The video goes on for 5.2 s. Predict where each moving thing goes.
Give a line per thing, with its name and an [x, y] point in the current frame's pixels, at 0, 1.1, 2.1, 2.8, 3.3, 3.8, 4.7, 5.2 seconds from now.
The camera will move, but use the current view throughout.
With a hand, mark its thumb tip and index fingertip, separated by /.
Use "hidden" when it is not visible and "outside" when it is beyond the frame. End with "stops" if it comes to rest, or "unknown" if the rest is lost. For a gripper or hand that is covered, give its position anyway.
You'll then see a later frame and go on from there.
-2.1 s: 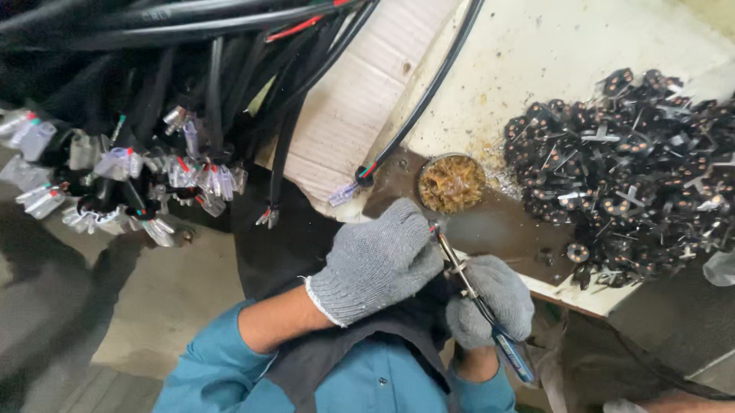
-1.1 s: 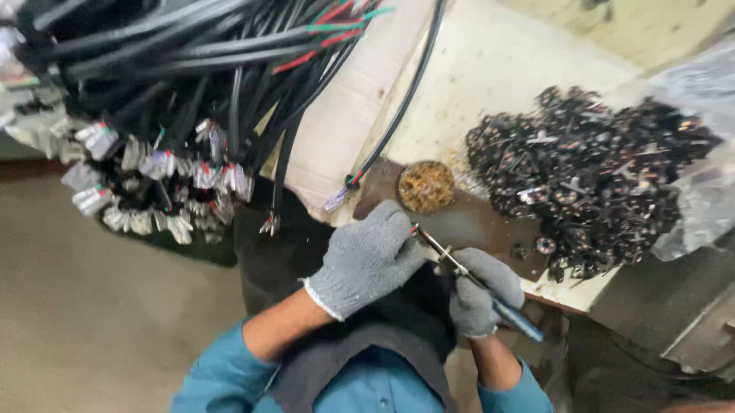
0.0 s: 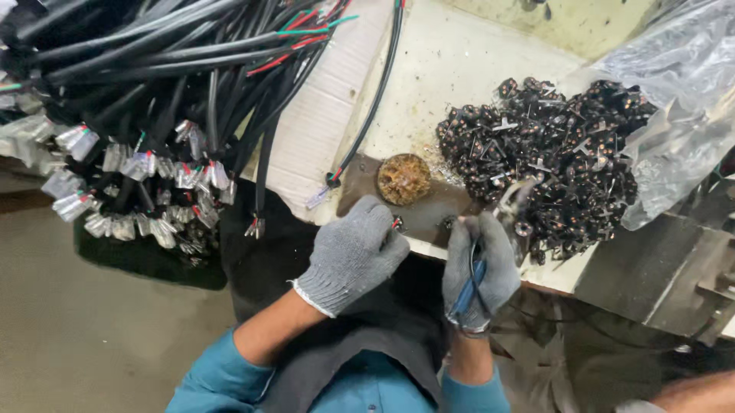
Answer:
blue-handled soldering iron: [482, 252] [429, 255] [429, 230] [467, 250] [482, 267] [461, 276] [465, 268] [479, 254]
black cable with round connector: [393, 226] [371, 224] outside outside stops
black cable with colored wires: [385, 78] [385, 78] hidden [392, 122] [380, 280] [375, 276] [404, 271] [369, 226]
small round black connector: [449, 224] [423, 222] hidden [427, 212] stops
left hand: [396, 238]/[384, 232] [376, 227]/[361, 224] outside [356, 158]/[359, 137] [373, 278]/[381, 283] [382, 273]/[389, 271] [404, 273]/[401, 268] [392, 221]/[382, 219]
right hand: [464, 235]/[487, 228] [422, 230]/[427, 220] [415, 219]/[421, 205] [449, 248]/[462, 233] [434, 267]/[472, 240] [418, 275]/[461, 244] [420, 267]/[457, 240] [456, 229]/[490, 217]

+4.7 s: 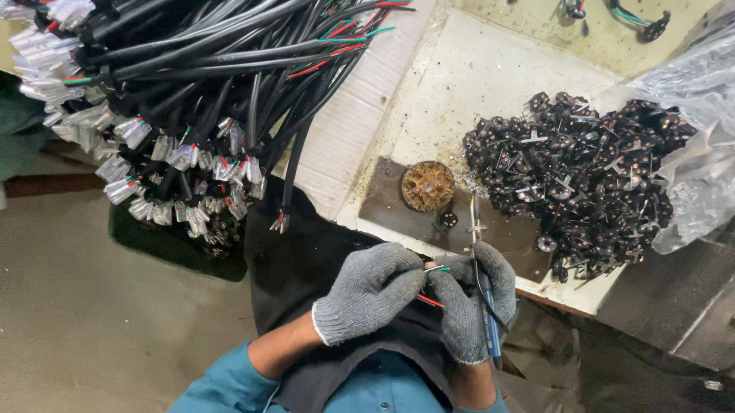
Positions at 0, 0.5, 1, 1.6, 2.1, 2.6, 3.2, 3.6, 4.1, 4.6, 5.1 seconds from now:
blue-handled soldering iron: [482, 279] [498, 265] [491, 289] [480, 309] [472, 310] [487, 303] [479, 309] [455, 312] [468, 289] [541, 311] [496, 302]
black cable with colored wires: [420, 275] [391, 229] [393, 250] [399, 258] [402, 254] [403, 254] [404, 257] [402, 252] [399, 246] [402, 245] [407, 248]
small round black connector: [449, 219] [449, 219] [414, 231] [416, 236] [416, 234] [417, 234] [418, 237] [416, 233] [415, 230] [417, 229] [420, 233]
left hand: [421, 278]/[418, 273] [412, 225]/[402, 223] [414, 250]/[400, 244] [420, 262]/[404, 251] [422, 260]/[405, 253] [421, 261]/[404, 251] [428, 263]/[412, 244] [421, 254]/[406, 245] [416, 245]/[401, 242] [418, 243]/[405, 238] [417, 250]/[404, 249]
right hand: [437, 274]/[476, 250] [475, 239]/[512, 229] [478, 280]/[490, 260] [462, 288]/[463, 277] [455, 292]/[455, 277] [466, 289]/[465, 273] [464, 293]/[464, 278] [441, 289]/[445, 279] [460, 276]/[452, 263] [519, 282]/[522, 264] [514, 275]/[483, 255]

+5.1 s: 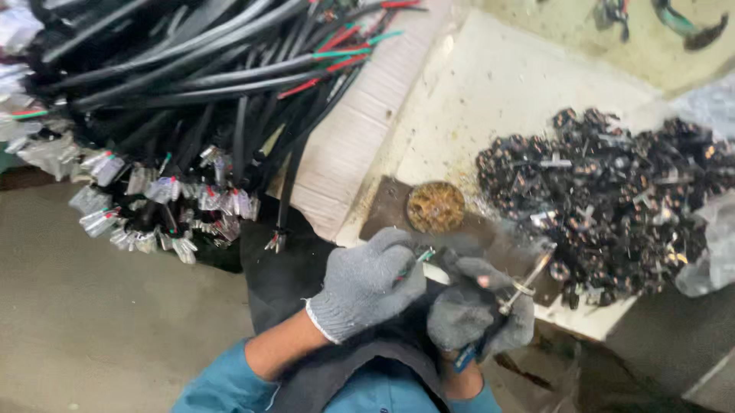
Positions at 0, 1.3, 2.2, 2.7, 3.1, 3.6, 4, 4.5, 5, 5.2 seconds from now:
blue-handled soldering iron: [501, 314] [482, 303] [455, 284] [454, 284] [500, 312] [466, 326] [466, 330] [507, 319] [451, 334] [456, 331]
black cable with colored wires: [410, 266] [426, 282] [411, 262] [411, 251] [415, 245] [417, 251] [413, 254] [418, 253] stops
small round black connector: [425, 252] [436, 268] [430, 258] [420, 244] [423, 239] [424, 244] stops
left hand: [421, 266]/[407, 264] [421, 307]/[422, 291] [406, 266]/[406, 262] [415, 263]/[404, 251] [418, 260]/[404, 252] [423, 266]/[405, 257] [421, 271]/[402, 262] [422, 265]/[407, 258] [428, 277]/[406, 269] [428, 272]/[408, 263]
right hand: [521, 288]/[490, 265] [437, 299]/[473, 285] [430, 267]/[439, 254] [427, 256]/[438, 254] [480, 296]/[489, 271] [457, 311]/[463, 293] [446, 308]/[455, 291] [490, 315]/[487, 290] [447, 316]/[453, 303] [455, 306]/[457, 293]

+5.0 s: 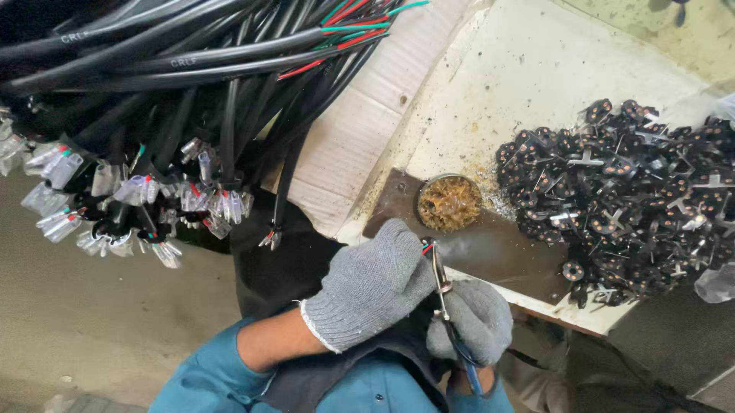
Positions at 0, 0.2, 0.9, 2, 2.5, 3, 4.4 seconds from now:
blue-handled soldering iron: [451, 327] [457, 325] [505, 279] [491, 292] [476, 282] [452, 251] [452, 250]
black cable with colored wires: [423, 250] [422, 247] [417, 242] [420, 242] [400, 241] [399, 231] hidden
small round black connector: [427, 244] [428, 241] [421, 232] [427, 232] [406, 231] [405, 219] hidden
left hand: [431, 270]/[408, 261] [431, 265]/[411, 255] [422, 247]/[407, 234] [424, 248]/[408, 242] [408, 245]/[393, 240] [399, 224]/[383, 222] unknown
right hand: [448, 309]/[454, 296] [457, 299]/[459, 286] [483, 275]/[472, 255] [487, 264]/[492, 263] [468, 252]/[478, 247] [434, 246]/[451, 222] [441, 235]/[456, 227]

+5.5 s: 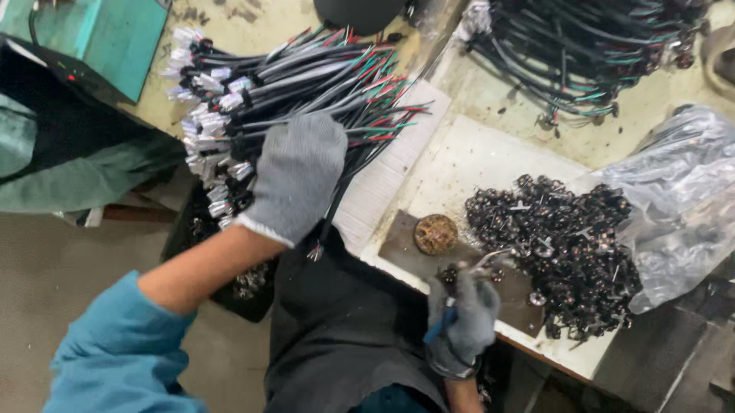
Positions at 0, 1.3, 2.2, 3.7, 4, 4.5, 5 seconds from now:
blue-handled soldering iron: [457, 296] [465, 340] [447, 362] [466, 375] [466, 374] [503, 365] [482, 370]
black cable with colored wires: [345, 135] [415, 330] [413, 301] [418, 301] stops
small round black connector: [449, 275] [451, 282] [451, 282] [432, 287] stops
left hand: [336, 158]/[336, 150] [412, 330]/[417, 322] [415, 303]/[416, 301] [428, 308]/[418, 296] [430, 312]/[416, 300] [430, 309]/[417, 297] [434, 316]/[420, 301]
right hand: [451, 291]/[468, 278] [435, 329]/[461, 314] [423, 334]/[445, 318] [458, 348]/[459, 339] [456, 345]/[457, 334] [479, 352]/[480, 337] [461, 347]/[464, 333]

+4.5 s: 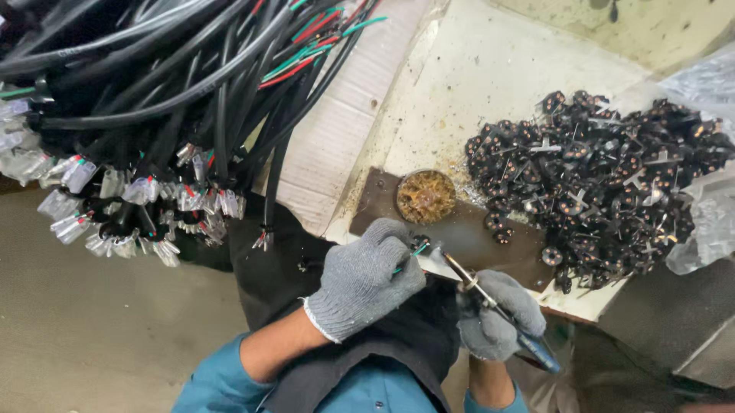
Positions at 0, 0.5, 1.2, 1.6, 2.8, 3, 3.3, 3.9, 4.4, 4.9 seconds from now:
blue-handled soldering iron: [503, 314] [480, 322] [468, 320] [495, 283] [486, 318] [495, 328] [491, 326] [533, 318] [478, 292] [478, 292]
black cable with colored wires: [407, 259] [408, 264] [407, 262] [405, 251] [414, 256] [414, 259] [415, 259] [405, 247] [404, 254] [423, 279]
small round black connector: [420, 243] [423, 247] [421, 243] [418, 236] [422, 244] [421, 247] [421, 249] [418, 235] [412, 239] [427, 270]
left hand: [420, 266]/[403, 256] [425, 274]/[408, 259] [425, 268]/[404, 258] [419, 258]/[400, 253] [423, 269]/[406, 261] [422, 272]/[406, 262] [418, 272]/[405, 264] [413, 253]/[398, 248] [404, 278]/[404, 262] [420, 290]/[417, 283]
right hand: [477, 304]/[476, 284] [456, 299]/[458, 281] [460, 293]/[458, 278] [480, 282]/[469, 265] [477, 276]/[465, 264] [474, 285]/[461, 274] [468, 288]/[456, 278] [477, 291]/[477, 267] [442, 268]/[459, 256] [428, 287]/[468, 264]

